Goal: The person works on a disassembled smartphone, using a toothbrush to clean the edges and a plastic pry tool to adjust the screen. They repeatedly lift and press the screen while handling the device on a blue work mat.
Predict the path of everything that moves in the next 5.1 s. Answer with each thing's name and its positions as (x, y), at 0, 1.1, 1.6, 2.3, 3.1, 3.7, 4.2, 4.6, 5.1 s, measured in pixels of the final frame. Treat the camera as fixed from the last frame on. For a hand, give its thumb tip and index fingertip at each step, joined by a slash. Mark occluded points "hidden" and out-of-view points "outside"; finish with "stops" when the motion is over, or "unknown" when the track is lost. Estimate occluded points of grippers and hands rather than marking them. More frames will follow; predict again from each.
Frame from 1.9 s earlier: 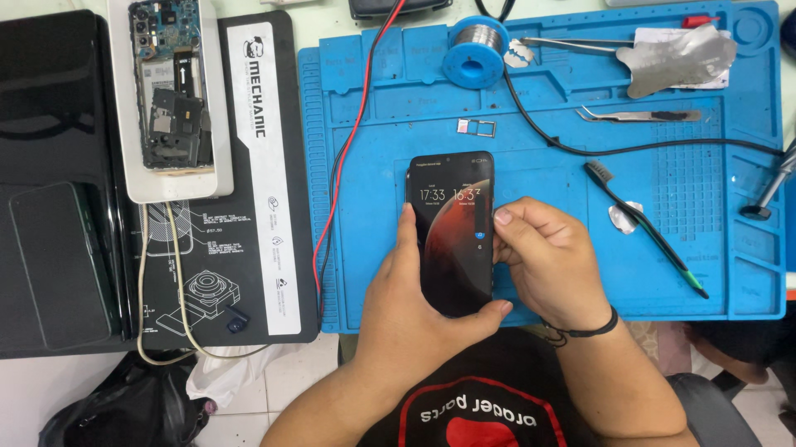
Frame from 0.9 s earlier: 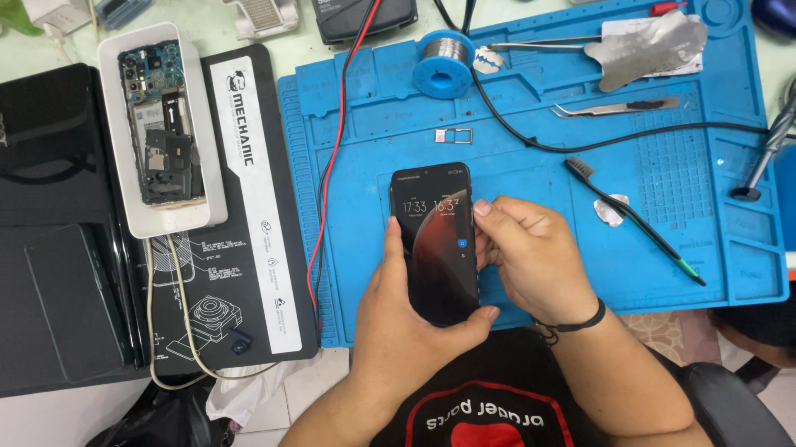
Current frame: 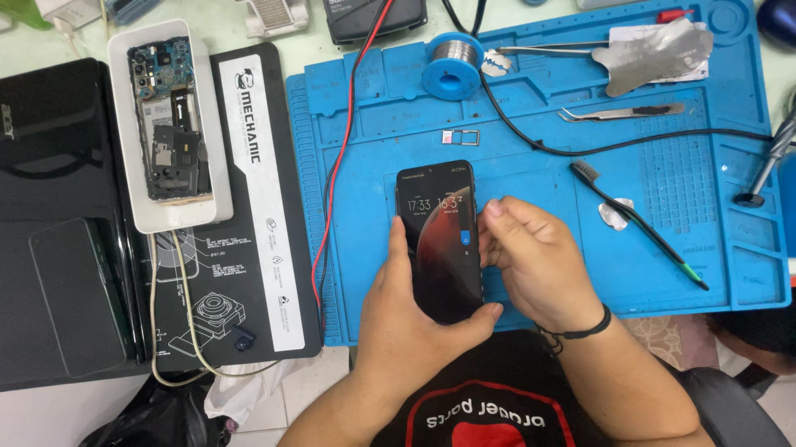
black smartphone body with screen: (442, 241) (415, 250) (423, 252) (433, 251) (433, 252) (405, 243) (398, 243) (407, 244) (408, 249)
left hand: (496, 310)/(391, 219) (442, 311)/(393, 223) (454, 311)/(402, 226) (471, 314)/(413, 223) (461, 312)/(388, 220) (424, 301)/(363, 220) (417, 302)/(356, 222) (430, 305)/(365, 222) (434, 308)/(366, 221)
right hand: (492, 210)/(479, 232) (480, 231)/(466, 229) (476, 241)/(475, 223) (489, 242)/(488, 224) (491, 241)/(490, 224) (486, 244)/(486, 229) (469, 260)/(476, 230) (485, 262)/(477, 232) (489, 270)/(470, 250)

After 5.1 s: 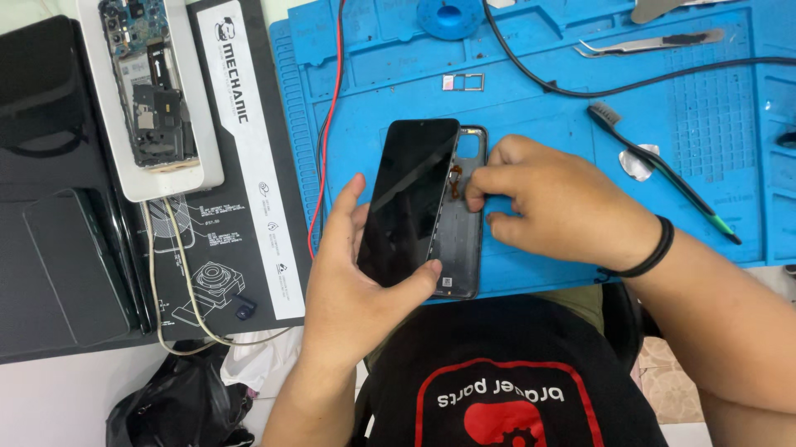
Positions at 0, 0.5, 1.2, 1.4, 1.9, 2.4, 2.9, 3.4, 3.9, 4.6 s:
black smartphone body with screen: (408, 206) (417, 207) (412, 202) (410, 201) (410, 187) (421, 188) (456, 184) (499, 178) (481, 171) (513, 188)
black phone back cover: (453, 214) (453, 214) (453, 214) (453, 214) (452, 217) (452, 215) (467, 209) (470, 182) (453, 166) (493, 186)
left hand: (437, 268)/(362, 178) (444, 267)/(367, 179) (439, 254)/(375, 176) (434, 241)/(358, 178) (433, 231)/(383, 210) (431, 240)/(390, 199) (442, 254)/(416, 213) (447, 262)/(444, 240) (446, 255)/(429, 224) (458, 267)/(457, 226)
right hand: (496, 227)/(476, 207) (500, 198)/(497, 183) (445, 256)/(444, 202) (457, 252)/(455, 210) (485, 267)/(493, 248) (498, 253)/(497, 233) (526, 180)/(524, 147) (520, 173)/(537, 146) (517, 197)/(529, 159) (515, 186)/(525, 165)

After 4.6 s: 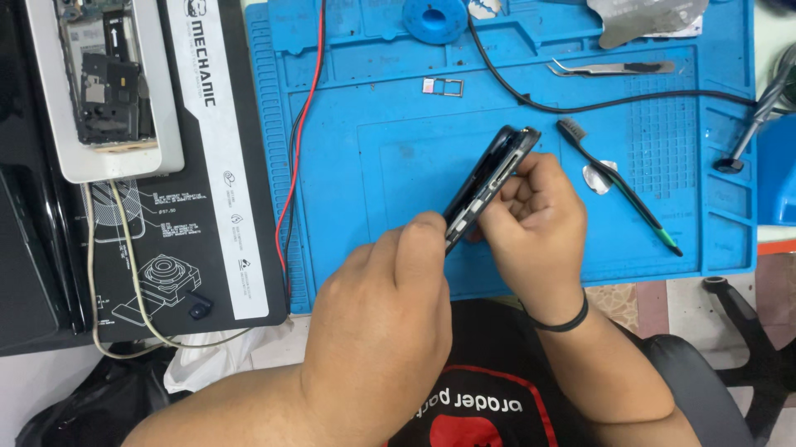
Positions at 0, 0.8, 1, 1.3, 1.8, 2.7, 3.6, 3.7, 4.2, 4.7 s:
black smartphone body with screen: (485, 192) (470, 191) (474, 196) (472, 194) (478, 190) (407, 159) (393, 157) (391, 158) (390, 162) (357, 152)
black phone back cover: (473, 186) (468, 180) (473, 182) (470, 181) (475, 181) (428, 221) (415, 219) (414, 218) (414, 219) (397, 204)
left hand: (430, 267)/(432, 226) (432, 262)/(427, 223) (433, 265)/(429, 226) (433, 265)/(429, 225) (440, 254)/(431, 212) (376, 224)/(388, 151) (366, 215)/(376, 144) (365, 215)/(375, 146) (367, 216)/(380, 147) (336, 205)/(351, 130)
right hand: (485, 192)/(495, 172) (484, 185)/(493, 158) (482, 179)/(500, 155) (485, 182)/(501, 153) (490, 183)/(509, 153) (511, 228)/(488, 210) (493, 233)/(486, 203) (489, 231)/(482, 204) (480, 238)/(464, 213) (528, 220)/(523, 179)

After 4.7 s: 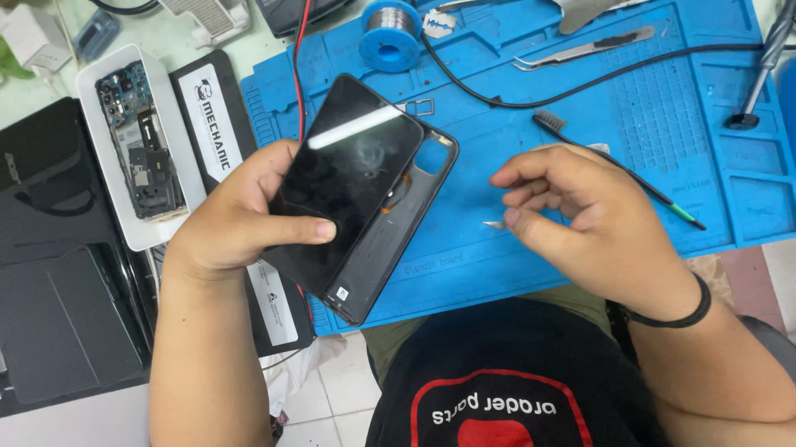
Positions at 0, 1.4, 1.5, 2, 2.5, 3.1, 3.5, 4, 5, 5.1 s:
black smartphone body with screen: (341, 183) (386, 163) (386, 164) (381, 166) (384, 183) (418, 204) (418, 201) (390, 191) (266, 127) (268, 129)
black phone back cover: (383, 223) (416, 219) (416, 220) (413, 216) (408, 221) (431, 232) (431, 233) (409, 232) (325, 174) (327, 176)
black and green toothbrush: (619, 168) (619, 168) (619, 168) (619, 168) (622, 162) (521, 223) (539, 211) (592, 179) (651, 151) (651, 147)
left hand: (327, 234)/(335, 164) (365, 230)/(369, 153) (365, 230)/(369, 154) (371, 225)/(365, 158) (368, 236)/(347, 179) (388, 245)/(381, 191) (390, 241)/(385, 188) (376, 235)/(368, 174) (251, 200)/(262, 103) (253, 198)/(264, 106)
right hand: (513, 217)/(501, 178) (462, 256)/(457, 230) (461, 257)/(459, 231) (472, 256)/(453, 213) (590, 162)/(597, 142) (506, 228)/(488, 221) (521, 212)/(510, 205) (587, 186)/(562, 169) (644, 147)/(619, 122) (646, 142)/(620, 116)

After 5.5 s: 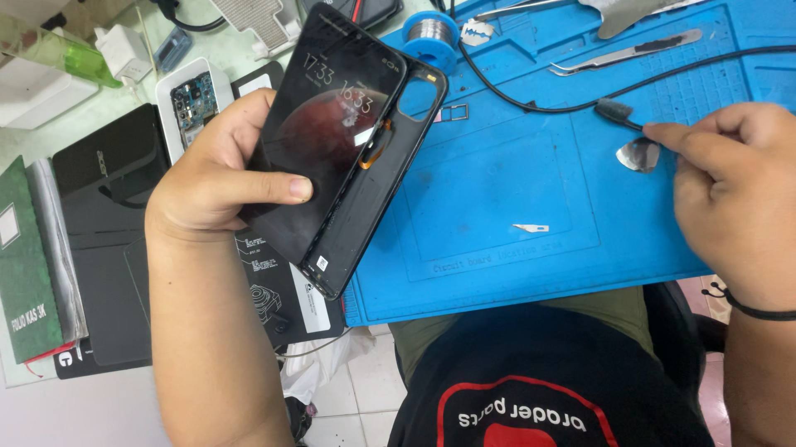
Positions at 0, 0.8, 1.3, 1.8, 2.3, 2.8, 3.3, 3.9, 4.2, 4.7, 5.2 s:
black smartphone body with screen: (320, 133) (363, 146) (394, 172) (403, 178) (401, 194) (407, 200) (412, 200) (413, 202) (415, 205) stops
black phone back cover: (369, 178) (414, 181) (448, 197) (463, 198) (459, 204) (467, 203) stops
left hand: (303, 193)/(313, 116) (352, 200)/(353, 129) (366, 158)/(385, 161) (372, 169)/(388, 175) (372, 171)/(398, 183) (381, 181)/(407, 186) (385, 181)/(392, 209) (386, 188)/(404, 201) (388, 189)/(401, 207) (388, 189)/(405, 205) (391, 192)/(401, 211)
right hand: (686, 151)/(660, 130) (484, 200)/(487, 173) (455, 177)/(462, 145) (467, 177)/(477, 141) (462, 185)/(473, 135) (473, 192)/(475, 148) (465, 214)/(460, 178) (476, 179)/(477, 149) (470, 181)/(471, 149) (470, 185)/(469, 152) (471, 187)/(464, 155)

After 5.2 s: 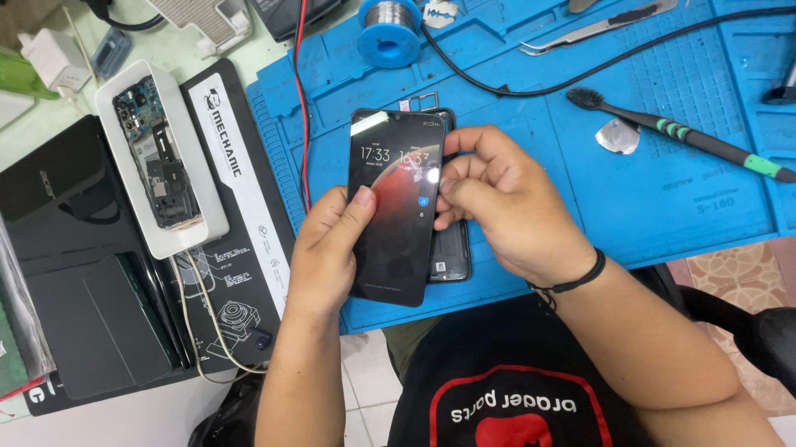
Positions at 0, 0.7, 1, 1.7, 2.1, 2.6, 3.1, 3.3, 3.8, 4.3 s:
left hand: (364, 193)/(377, 212) (368, 192)/(376, 216) (365, 194)/(373, 216) (362, 199)/(376, 217) (363, 199)/(378, 217) (363, 197)/(365, 225) (365, 197)/(366, 226) (364, 198)/(371, 223) (371, 196)/(375, 228) (391, 194)/(377, 209)
right hand: (448, 183)/(439, 148) (449, 185)/(445, 140) (447, 182)/(441, 147) (451, 193)/(447, 186) (451, 191)/(447, 186) (450, 182)/(445, 171) (458, 169)/(444, 166) (457, 169)/(444, 168) (540, 165)/(525, 155) (641, 183)/(622, 167)

